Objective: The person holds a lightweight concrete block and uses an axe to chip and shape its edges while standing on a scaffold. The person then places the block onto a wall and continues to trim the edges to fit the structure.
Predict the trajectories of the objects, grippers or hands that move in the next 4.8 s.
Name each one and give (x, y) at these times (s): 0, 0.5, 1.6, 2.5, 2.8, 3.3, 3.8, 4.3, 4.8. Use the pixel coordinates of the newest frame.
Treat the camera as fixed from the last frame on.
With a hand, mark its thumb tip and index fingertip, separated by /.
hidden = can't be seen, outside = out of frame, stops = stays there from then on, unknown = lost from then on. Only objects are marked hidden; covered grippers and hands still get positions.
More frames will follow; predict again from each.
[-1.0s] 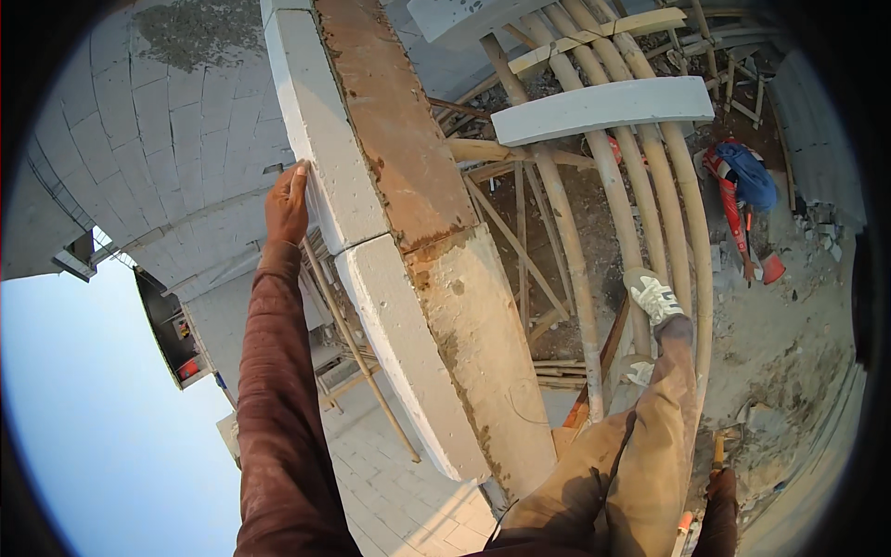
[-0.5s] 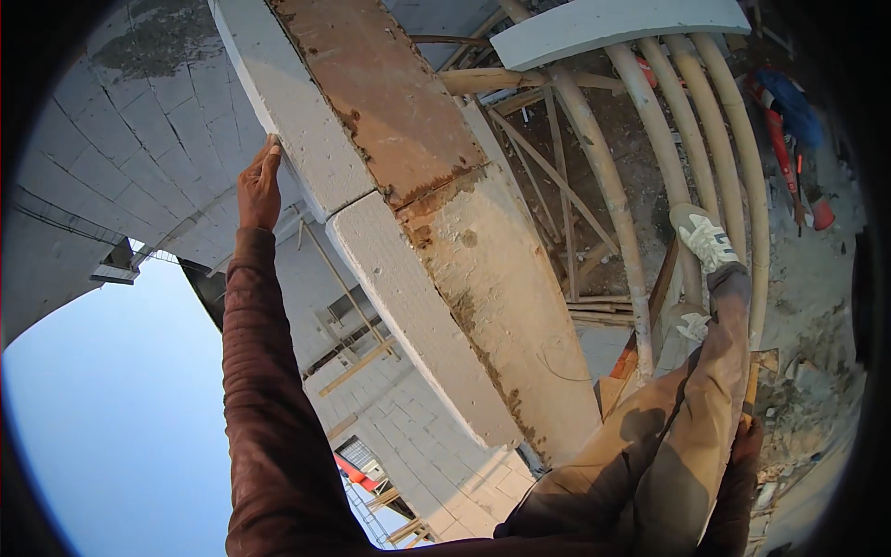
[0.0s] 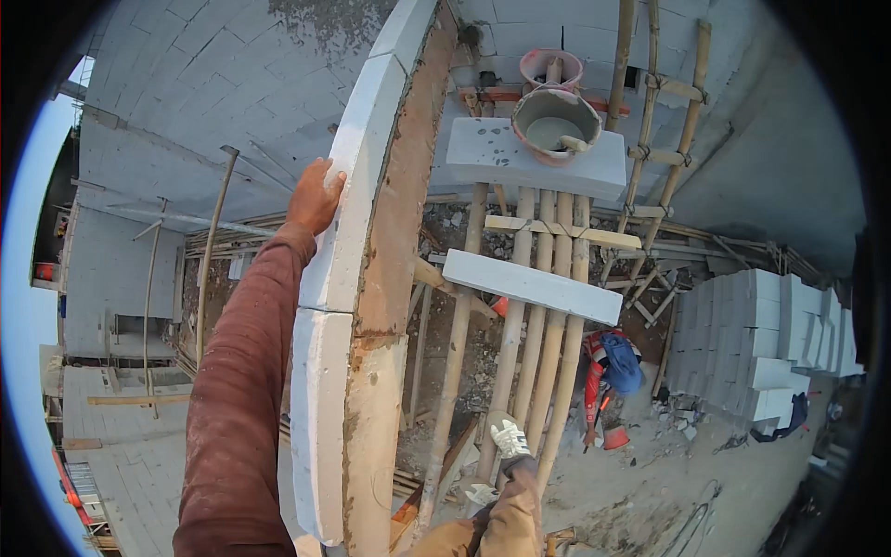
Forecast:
small axe with yellow and black handle: (554, 543) (562, 472) (389, 62) (415, 48) (403, 37) stops
left hand: (341, 174)/(329, 161) (363, 183)/(327, 162) unknown
right hand: (535, 552)/(538, 553) (558, 503)/(560, 504) (421, 86)/(424, 69) (445, 77)/(458, 76) (435, 59)/(450, 61) (422, 43)/(433, 41) (434, 53)/(442, 47) (436, 55)/(445, 53) (434, 50)/(442, 46)

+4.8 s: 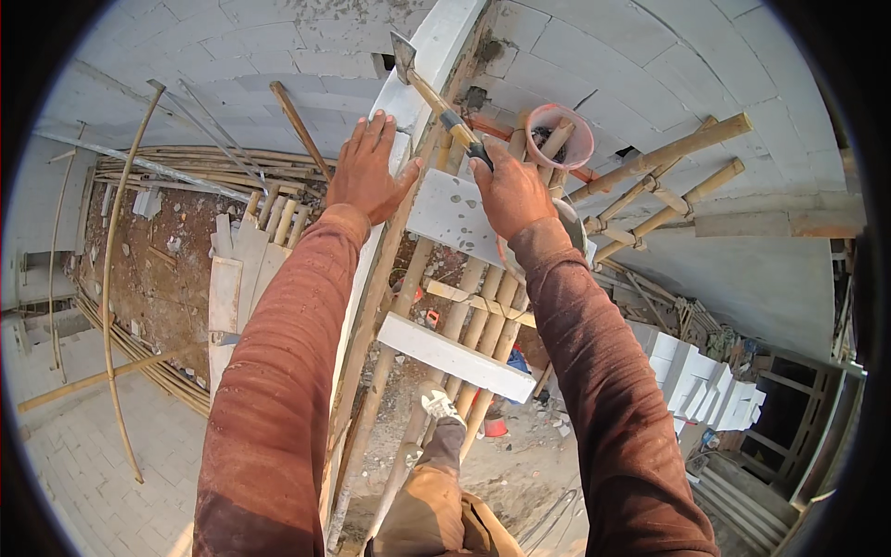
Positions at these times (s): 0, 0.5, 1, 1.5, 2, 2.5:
small axe with yellow and black handle: (433, 99) (441, 92) (442, 95) (435, 110) (529, 23) outside
right hand: (477, 160)/(487, 144) (477, 156)/(487, 148) (475, 151)/(486, 144) (473, 173)/(485, 167) (555, 71)/(558, 90) outside

